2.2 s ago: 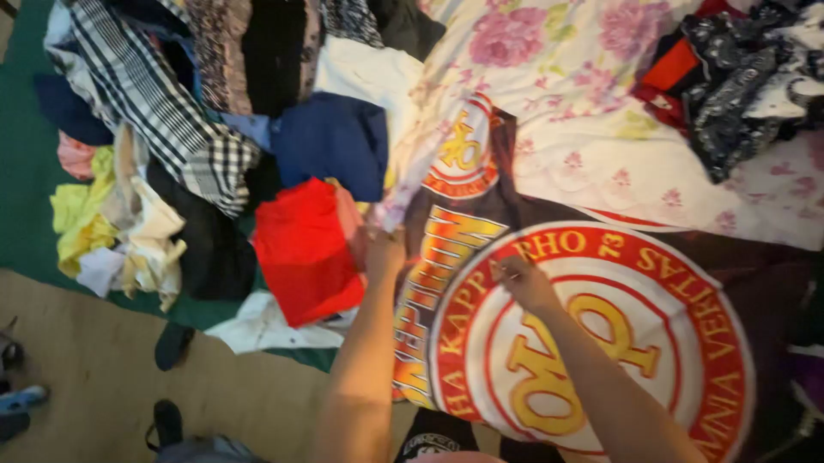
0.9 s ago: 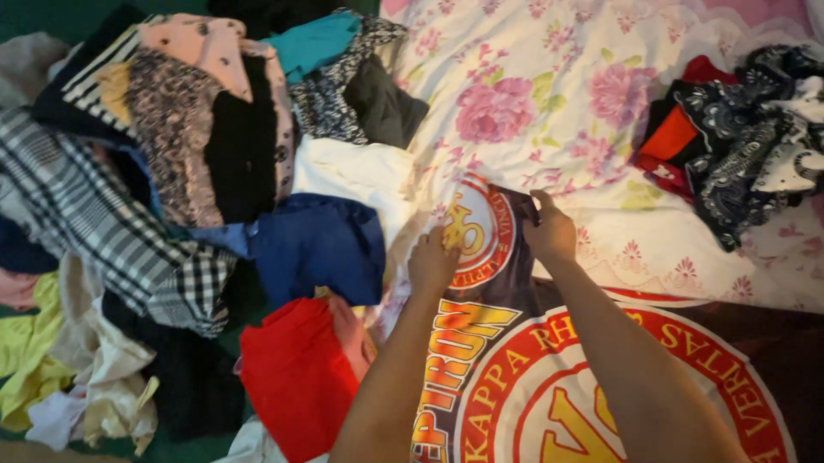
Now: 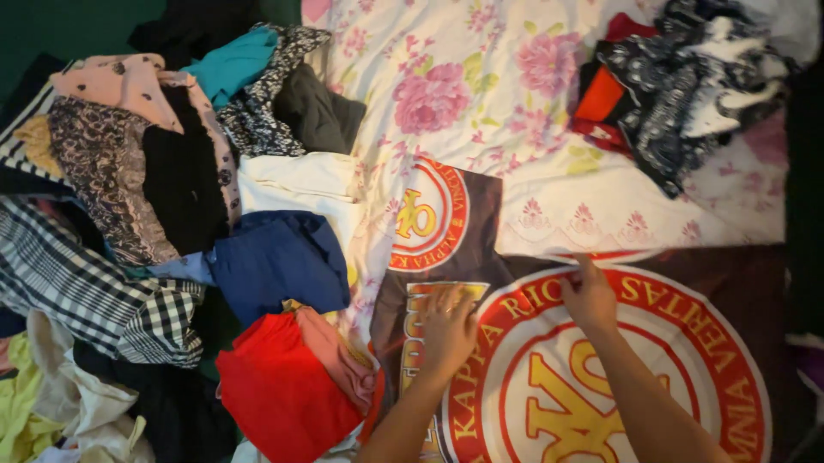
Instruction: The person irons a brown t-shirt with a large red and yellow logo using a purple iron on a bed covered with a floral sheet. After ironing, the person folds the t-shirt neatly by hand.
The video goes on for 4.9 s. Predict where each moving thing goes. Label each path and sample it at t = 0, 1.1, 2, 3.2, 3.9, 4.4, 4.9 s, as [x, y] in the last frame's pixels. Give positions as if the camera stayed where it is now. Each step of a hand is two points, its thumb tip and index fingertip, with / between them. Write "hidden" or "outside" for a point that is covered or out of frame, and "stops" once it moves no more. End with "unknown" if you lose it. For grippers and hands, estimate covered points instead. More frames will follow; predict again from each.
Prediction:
brown t-shirt with red and yellow logo: [566, 358] [548, 368] [575, 373] [570, 390] [556, 369] [575, 380] [569, 372]
left hand: [475, 314]/[473, 294] [566, 301]/[551, 269] [529, 282]/[514, 255] [591, 373]/[592, 343] [658, 394]/[668, 356] [611, 359]/[613, 326] [636, 408]/[659, 382]
right hand: [563, 284]/[576, 258] [759, 243]/[761, 237] [774, 247]/[776, 243] [728, 436]/[774, 411] [738, 406]/[749, 404] [774, 424]/[780, 420] [764, 398]/[779, 395]

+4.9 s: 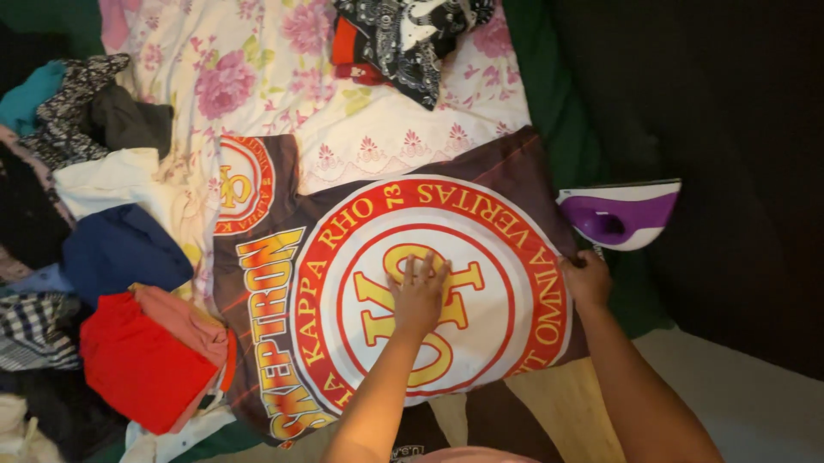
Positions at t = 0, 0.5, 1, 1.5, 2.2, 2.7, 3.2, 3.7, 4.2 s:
brown t-shirt with red and yellow logo: [397, 280] [374, 290] stops
purple and white iron: [621, 215] [621, 215] [621, 215] [621, 215] [621, 215] [621, 215] [602, 163] [471, 224] [473, 247]
left hand: [439, 289]/[450, 261] [404, 314]/[404, 287] [268, 305]/[250, 296] [244, 284]/[230, 261] [336, 279]/[325, 255] [437, 274]/[434, 245] [419, 295]/[415, 262] [420, 296]/[418, 263] [414, 302]/[417, 265]
right hand: [560, 259]/[576, 255] [454, 283]/[443, 263] [434, 257]/[429, 231] [383, 246]/[378, 229] [466, 259]/[470, 231] [554, 261]/[573, 254] [585, 190]/[613, 186] [478, 243]/[492, 212] [472, 254]/[475, 220]

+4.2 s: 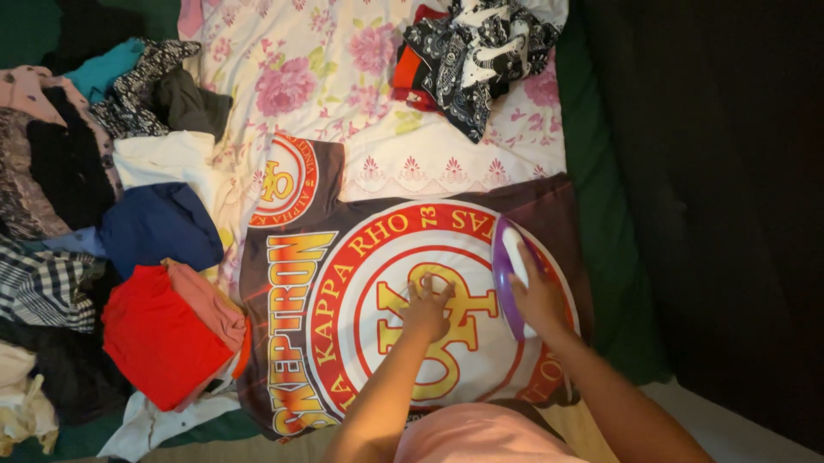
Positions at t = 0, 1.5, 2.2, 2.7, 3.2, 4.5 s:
brown t-shirt with red and yellow logo: [415, 300] [415, 300] [415, 300] [415, 300] [395, 284] [424, 312]
purple and white iron: [515, 274] [502, 314] [470, 329] [501, 336] [507, 362] [477, 279]
left hand: [445, 319]/[451, 284] [434, 345]/[442, 310] [433, 350]/[434, 317] [518, 350]/[503, 356] [540, 373]/[521, 375] [453, 293]/[443, 287]
right hand: [511, 281]/[519, 248] [493, 318]/[500, 284] [466, 339]/[477, 304] [499, 366]/[524, 333] [525, 401]/[540, 398] [481, 299]/[477, 260]

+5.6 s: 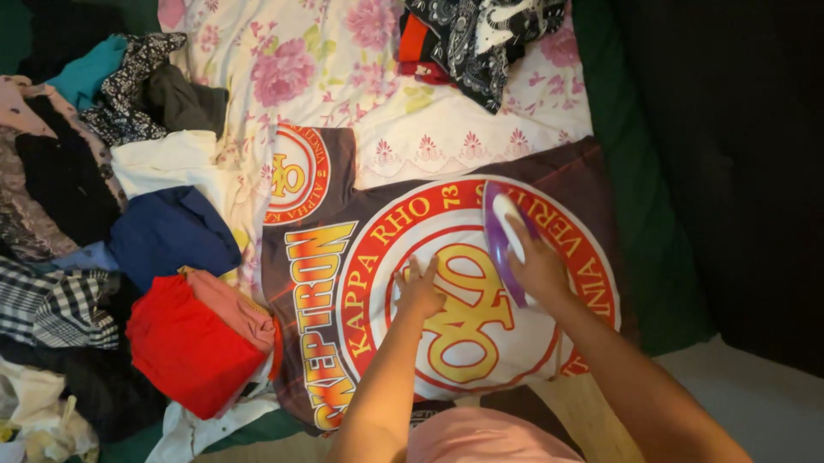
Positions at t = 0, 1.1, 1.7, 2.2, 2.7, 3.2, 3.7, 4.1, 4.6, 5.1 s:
purple and white iron: [511, 240] [462, 256] [459, 262] [446, 266] [401, 263] [384, 244] [371, 241] [358, 247] [320, 258] [306, 274]
left hand: [443, 295]/[434, 258] [441, 295]/[430, 261] [440, 298]/[426, 263] [421, 289]/[404, 260] [341, 279]/[328, 256] [343, 286]/[328, 257] [344, 285]/[329, 255] [319, 288]/[304, 268] [281, 286]/[275, 277] [285, 288]/[281, 285]
right hand: [509, 252]/[508, 214] [470, 271]/[453, 238] [467, 271]/[449, 243] [439, 273]/[433, 240] [392, 271]/[391, 232] [381, 253]/[379, 219] [372, 252]/[364, 218] [362, 260]/[349, 225] [327, 277]/[308, 247] [313, 294]/[298, 270]

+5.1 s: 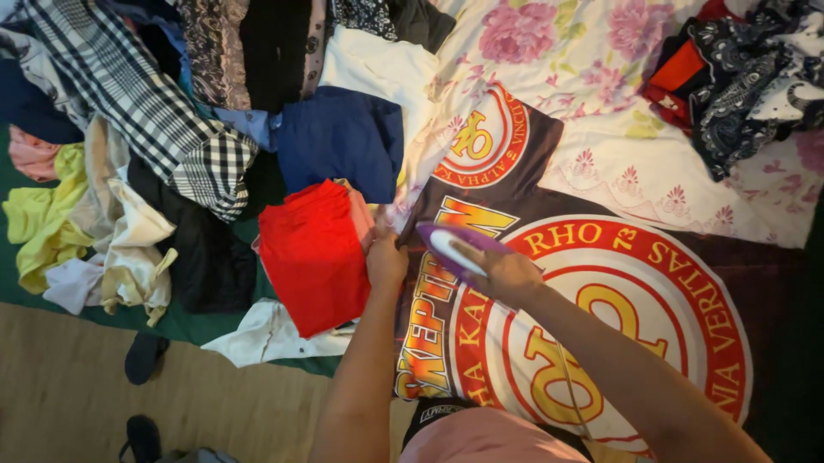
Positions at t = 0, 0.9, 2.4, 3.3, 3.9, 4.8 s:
brown t-shirt with red and yellow logo: [579, 328] [581, 327] [601, 331] [598, 316] [597, 315] [597, 322]
purple and white iron: [466, 256] [493, 236] [524, 196] [513, 189] [502, 168] [548, 178]
left hand: [405, 249]/[399, 244] [402, 248]/[397, 244] [432, 213]/[425, 215] stops
right hand: [467, 280]/[458, 247] [493, 249]/[489, 210] [524, 203]/[535, 166] [509, 196]/[516, 159] [499, 176]/[504, 140] [542, 181]/[560, 148]

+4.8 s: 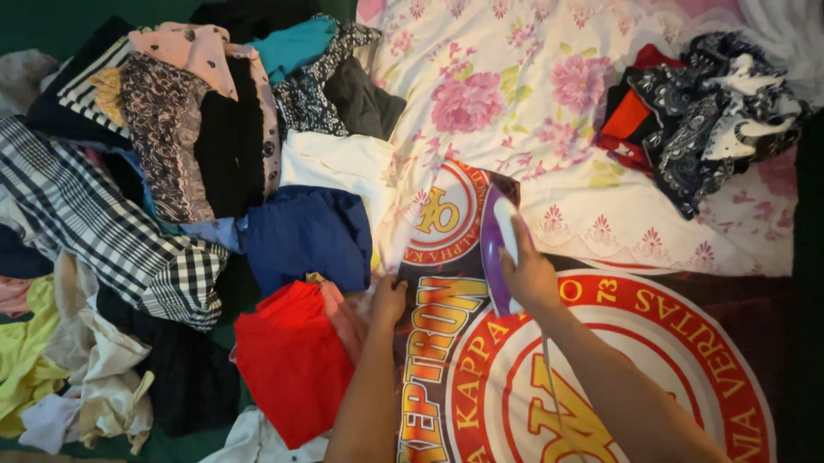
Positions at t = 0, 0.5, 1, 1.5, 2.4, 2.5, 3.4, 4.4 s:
brown t-shirt with red and yellow logo: [586, 379] [582, 368] [582, 368] [582, 368] [580, 352] [589, 355] stops
purple and white iron: [506, 247] [506, 269] [514, 273] [518, 277] [539, 272] [517, 263] [508, 250] [484, 243]
left hand: [404, 280]/[400, 282] [431, 254]/[432, 240] [419, 236]/[417, 226] [409, 233]/[410, 227] [500, 190]/[504, 185] [467, 206]/[464, 200] [454, 274]/[440, 241] [452, 277]/[439, 242]
right hand: [501, 251]/[513, 217] [502, 276]/[511, 239] [510, 281]/[522, 245] [513, 286]/[521, 251] [540, 285]/[555, 247] [516, 275]/[525, 239] [501, 258]/[498, 225] [475, 253]/[467, 225]

